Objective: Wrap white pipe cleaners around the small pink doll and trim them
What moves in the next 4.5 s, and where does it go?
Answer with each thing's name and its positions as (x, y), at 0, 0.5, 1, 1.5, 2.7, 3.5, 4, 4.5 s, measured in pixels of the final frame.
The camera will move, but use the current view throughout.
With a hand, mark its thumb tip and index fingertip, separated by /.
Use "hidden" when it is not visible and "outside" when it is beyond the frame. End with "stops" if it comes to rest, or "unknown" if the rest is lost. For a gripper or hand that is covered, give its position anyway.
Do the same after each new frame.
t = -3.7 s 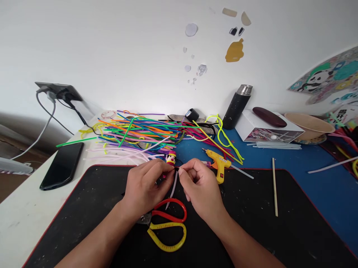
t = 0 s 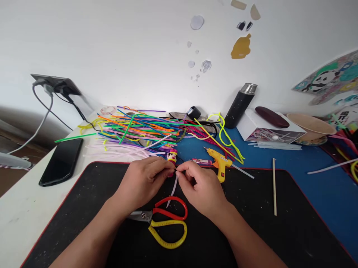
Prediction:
left hand: (170, 168)/(175, 170) (171, 168)/(175, 171) (172, 169)/(176, 173) (172, 170)/(176, 175) (174, 171)/(173, 178) (176, 173)/(173, 179) (176, 165)/(175, 171) (175, 173)/(174, 175)

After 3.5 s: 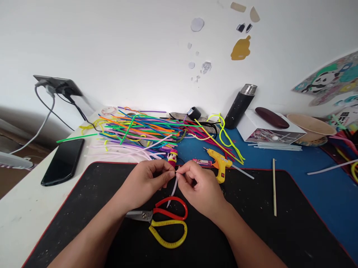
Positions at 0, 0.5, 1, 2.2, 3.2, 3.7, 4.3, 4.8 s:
left hand: (176, 173)/(174, 179) (176, 165)/(175, 172) (175, 173)/(174, 175) (176, 170)/(176, 172) (176, 169)/(173, 175) stops
right hand: (180, 175)/(180, 178) (182, 172)/(181, 175) (180, 173)/(179, 174) (180, 166)/(180, 172) (177, 171)/(178, 175) stops

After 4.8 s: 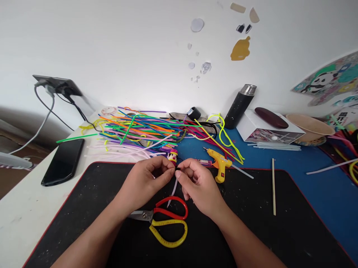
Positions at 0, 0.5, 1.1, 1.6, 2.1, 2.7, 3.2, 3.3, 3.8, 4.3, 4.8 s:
short black pipe cleaner piece: (176, 169) (177, 165) (178, 167) (178, 168) (178, 167) (180, 164) (177, 167) (177, 168) (176, 168) (176, 170) (201, 151)
left hand: (174, 170)/(172, 175) (175, 163)/(171, 173) (172, 168)/(174, 168) (172, 169)/(174, 170) (173, 168)/(173, 172) (168, 158)/(169, 163) (178, 169)/(175, 176) (178, 170)/(175, 177) (176, 169)/(172, 176) (177, 172)/(172, 180) (157, 154)/(153, 158)
right hand: (175, 172)/(178, 173) (178, 168)/(180, 173) (178, 168)/(181, 173) (178, 168)/(181, 173) (178, 168)/(181, 173) (182, 164)/(185, 170) (178, 168)/(179, 172) (178, 168)/(179, 172) (177, 169)/(177, 171) (175, 171)/(178, 174) (203, 150)/(204, 154)

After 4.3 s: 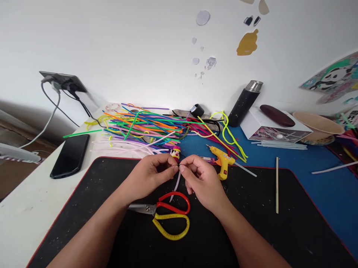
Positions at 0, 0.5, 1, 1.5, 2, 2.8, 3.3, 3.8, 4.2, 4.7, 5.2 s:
short black pipe cleaner piece: (179, 165) (204, 148) (188, 157) (181, 162) (172, 173) hidden hidden hidden hidden hidden hidden
short black pipe cleaner piece: hidden hidden hidden (172, 155) (173, 154) (173, 154) (177, 160) (179, 162) (179, 163) (181, 164) (182, 165)
left hand: (180, 167)/(175, 176) (160, 150)/(157, 154) (160, 165)/(162, 167) (174, 155)/(170, 153) (173, 155)/(172, 157) (169, 156)/(172, 156) (172, 159)/(174, 160) (173, 165)/(178, 166) (174, 165)/(175, 167) (176, 167)/(175, 174) (180, 170)/(180, 177)
right hand: (178, 166)/(181, 170) (206, 146)/(207, 150) (190, 154)/(193, 161) (182, 161)/(185, 167) (175, 175)/(176, 179) (177, 180)/(175, 181) (183, 167)/(180, 168) (184, 165)/(181, 164) (185, 167)/(183, 168) (187, 166)/(186, 170) (187, 167)/(187, 170)

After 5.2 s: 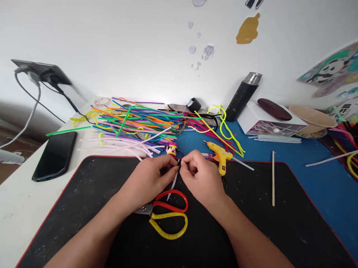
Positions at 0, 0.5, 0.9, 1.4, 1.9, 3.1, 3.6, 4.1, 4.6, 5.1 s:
left hand: (177, 168)/(177, 175) (169, 157)/(175, 157) (170, 158)/(175, 159) (170, 158)/(175, 157) (173, 160)/(178, 158) stops
right hand: (184, 164)/(185, 167) (180, 158)/(180, 164) (181, 158)/(181, 163) (182, 155)/(183, 165) (180, 157)/(183, 164) (179, 156)/(181, 164) (180, 156)/(182, 164) (178, 156)/(181, 165) (183, 153)/(182, 160) (182, 154)/(181, 158)

